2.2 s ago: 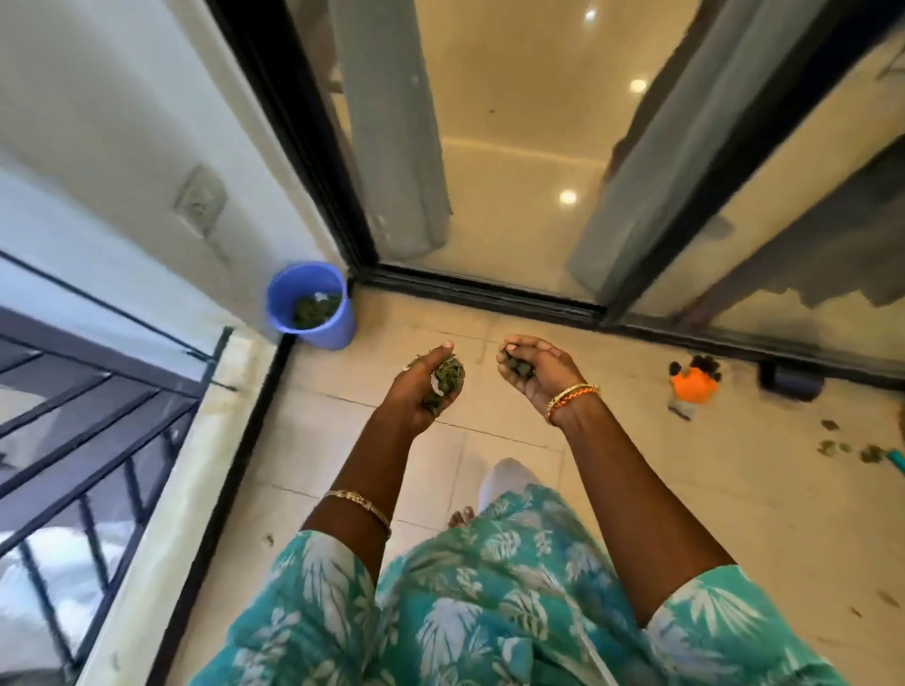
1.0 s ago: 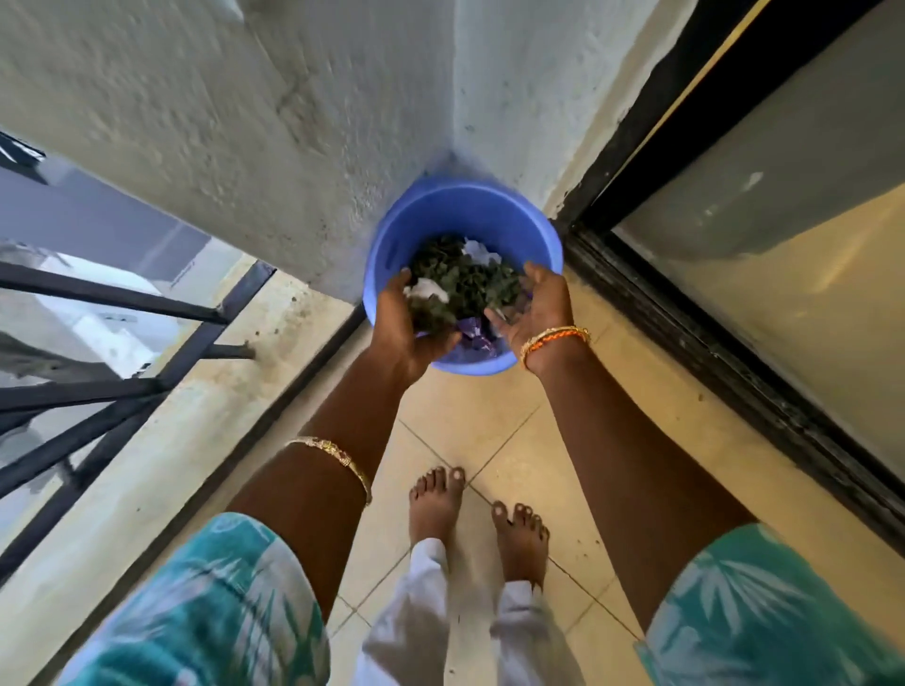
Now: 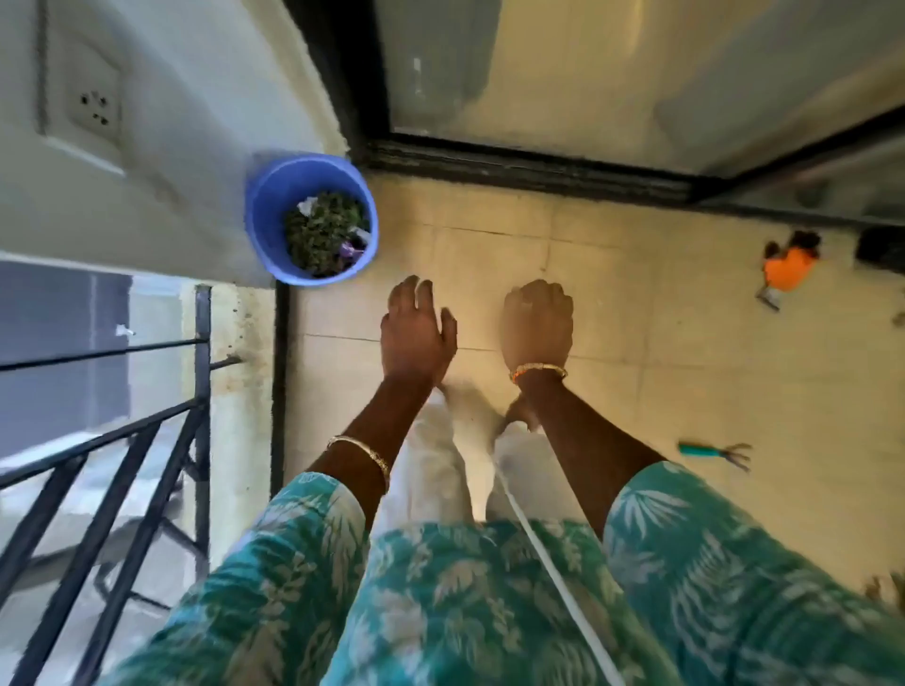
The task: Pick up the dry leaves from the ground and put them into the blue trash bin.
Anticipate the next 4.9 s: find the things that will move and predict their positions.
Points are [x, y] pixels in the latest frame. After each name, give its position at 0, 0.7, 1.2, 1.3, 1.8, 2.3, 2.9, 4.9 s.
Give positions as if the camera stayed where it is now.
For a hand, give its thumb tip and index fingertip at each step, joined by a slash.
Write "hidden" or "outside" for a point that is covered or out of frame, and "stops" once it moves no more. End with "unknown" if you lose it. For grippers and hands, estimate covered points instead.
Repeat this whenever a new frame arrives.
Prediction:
bunch of dry green leaves: outside outside outside outside outside outside outside [862, 304]
left hand: [445, 317]/[428, 297] [884, 640]/outside outside outside outside outside outside [852, 318]/[836, 316]
right hand: [519, 291]/[517, 300] outside outside outside outside outside outside outside

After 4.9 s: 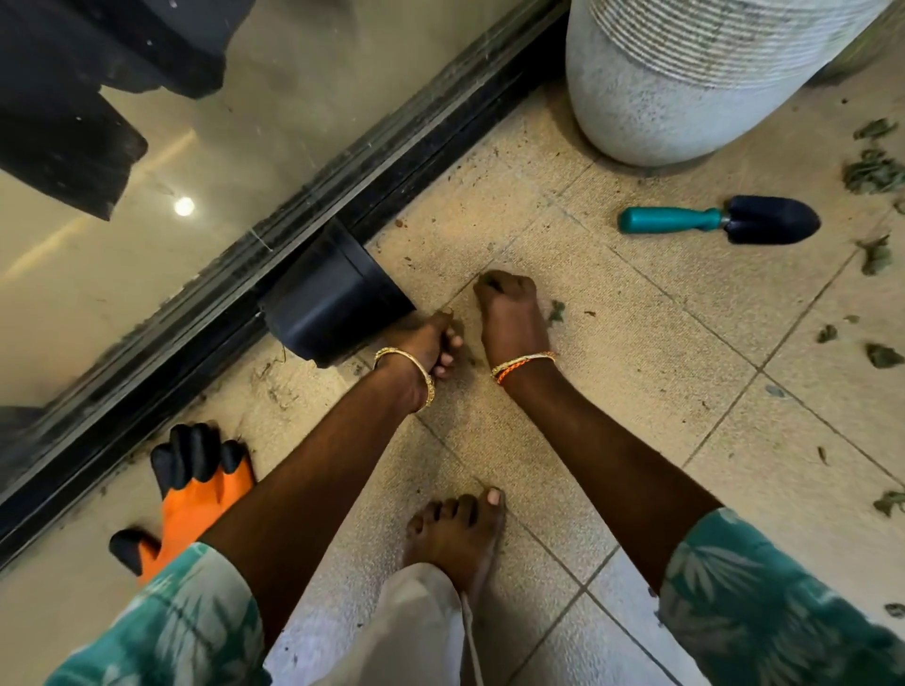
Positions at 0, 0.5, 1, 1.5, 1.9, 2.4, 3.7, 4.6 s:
bunch of dry green leaves: [444, 347] [470, 368] [445, 355] [498, 357] [617, 379] [697, 365] [702, 335] [743, 352]
left hand: [419, 428]/[429, 415] [472, 318]/[492, 351] [462, 329]/[450, 346] [521, 322]/[524, 342] [665, 343]/[667, 372] [739, 351]/[733, 360] [745, 316]/[741, 330] [798, 340]/[787, 341]
right hand: [494, 302]/[486, 281] [485, 358]/[470, 341] [520, 372]/[520, 326] [582, 366]/[576, 354] [653, 374]/[656, 362] [798, 370]/[829, 336] [840, 325]/[819, 320] [828, 384]/[831, 364]

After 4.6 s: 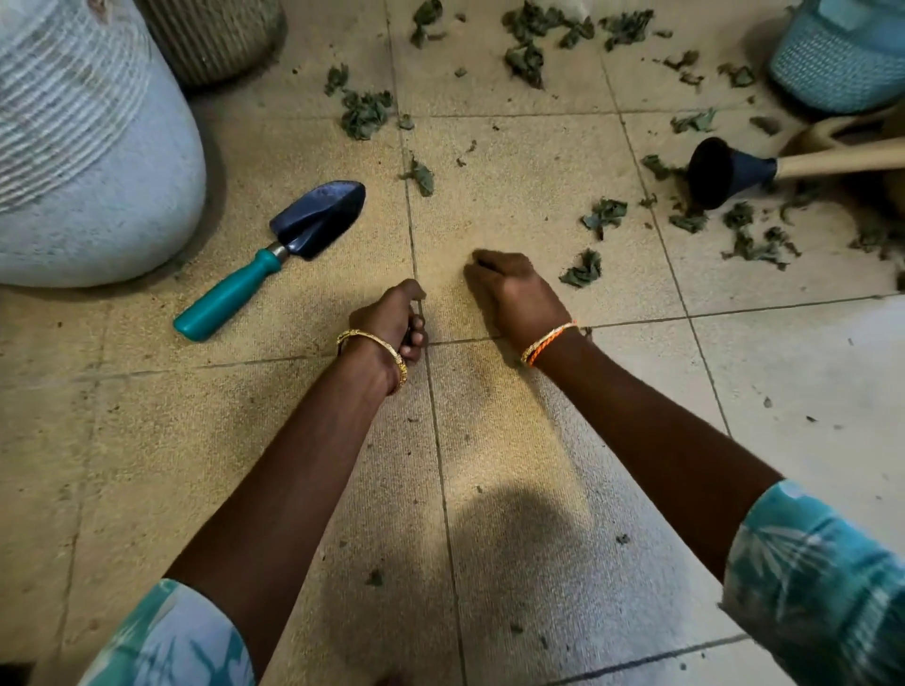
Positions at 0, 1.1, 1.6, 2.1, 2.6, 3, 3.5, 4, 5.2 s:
bunch of dry green leaves: [412, 330] [582, 154] [552, 253] [648, 306] [637, 302] [626, 309] [619, 299] [538, 251] [402, 237]
left hand: [426, 294]/[414, 308] [612, 142]/[605, 155] [587, 219]/[568, 249] [684, 276]/[684, 296] [664, 282]/[654, 295] [654, 305]/[646, 294] [629, 271]/[640, 296] [562, 186]/[544, 230] [408, 211]/[403, 215]
right hand: [486, 295]/[475, 278] [569, 310]/[580, 244] [591, 360]/[582, 336] [681, 300]/[687, 274] [662, 417]/[676, 407] [660, 398]/[663, 396] [667, 290]/[651, 277] [582, 238]/[587, 219] [482, 184]/[466, 168]

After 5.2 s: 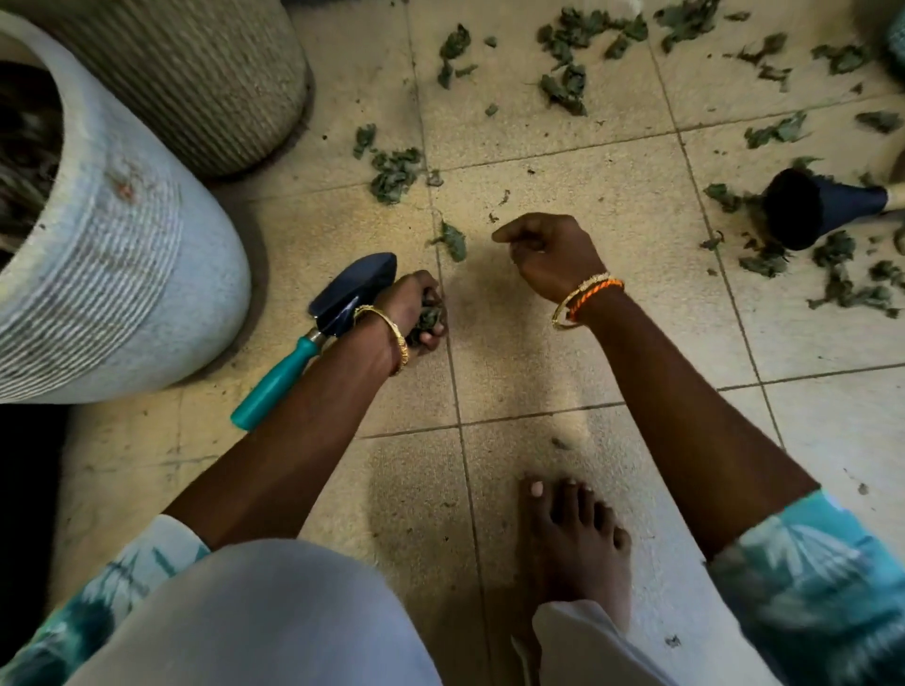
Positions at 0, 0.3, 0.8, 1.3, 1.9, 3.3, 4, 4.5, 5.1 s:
bunch of dry green leaves: [428, 318] [400, 322] [403, 318] [366, 310] [328, 286] [353, 298] [350, 319] [418, 324] [328, 280]
left hand: [434, 287]/[427, 300] [403, 294]/[415, 300] [406, 243]/[424, 288] [358, 273]/[385, 280] [308, 227]/[330, 283] [347, 274]/[355, 276] [358, 281]/[349, 294] [421, 273]/[428, 294] [334, 241]/[326, 256]
right hand: [510, 252]/[492, 234] [456, 282]/[431, 251] [430, 272]/[428, 238] [464, 205]/[443, 200] [374, 209]/[372, 176] [454, 198]/[443, 174] [455, 298]/[442, 297] [434, 299]/[420, 275] [358, 194]/[349, 130]

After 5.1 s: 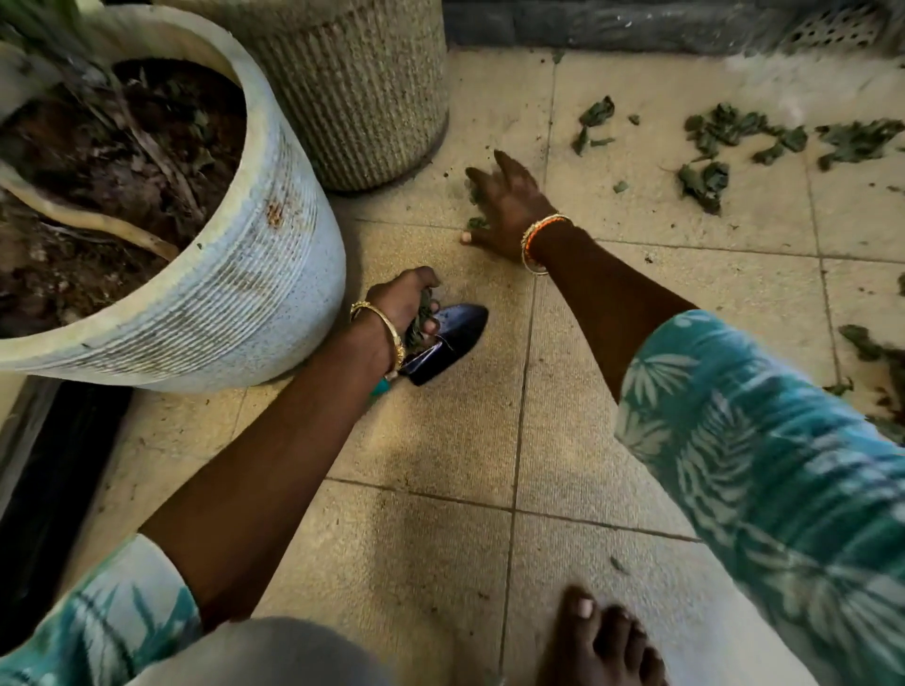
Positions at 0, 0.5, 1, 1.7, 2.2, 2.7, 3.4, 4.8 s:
bunch of dry green leaves: [421, 320] [465, 325] [751, 418] outside outside outside outside outside
left hand: [436, 282]/[428, 297] [481, 285]/[478, 299] [800, 359]/[808, 406] outside outside outside outside outside
right hand: [467, 237]/[475, 173] [541, 256]/[528, 249] [802, 401]/[804, 379] unknown

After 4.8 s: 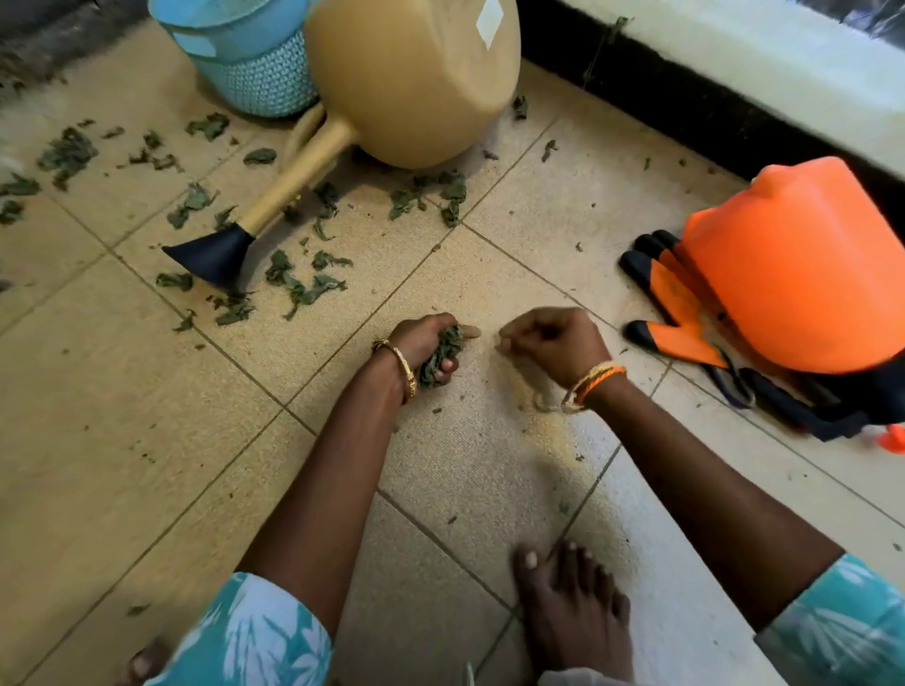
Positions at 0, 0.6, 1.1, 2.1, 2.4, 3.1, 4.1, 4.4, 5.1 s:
bunch of dry green leaves: [443, 354] [461, 288] [476, 251] [468, 246] [499, 249] [524, 182] [525, 236] [481, 252] [458, 285]
left hand: [453, 324]/[476, 337] [459, 259]/[476, 266] [480, 211]/[493, 227] [472, 211]/[490, 225] [499, 206]/[516, 230] [519, 150]/[536, 168] [530, 188]/[531, 217] [481, 206]/[491, 231] [457, 247]/[461, 272]
right hand: [514, 339]/[505, 336] [543, 181]/[546, 159] [559, 136]/[544, 131] [511, 180]/[499, 179] [517, 198]/[516, 186] [606, 93]/[604, 73] [540, 186]/[543, 179] [542, 170]/[531, 176] [568, 274]/[566, 240]

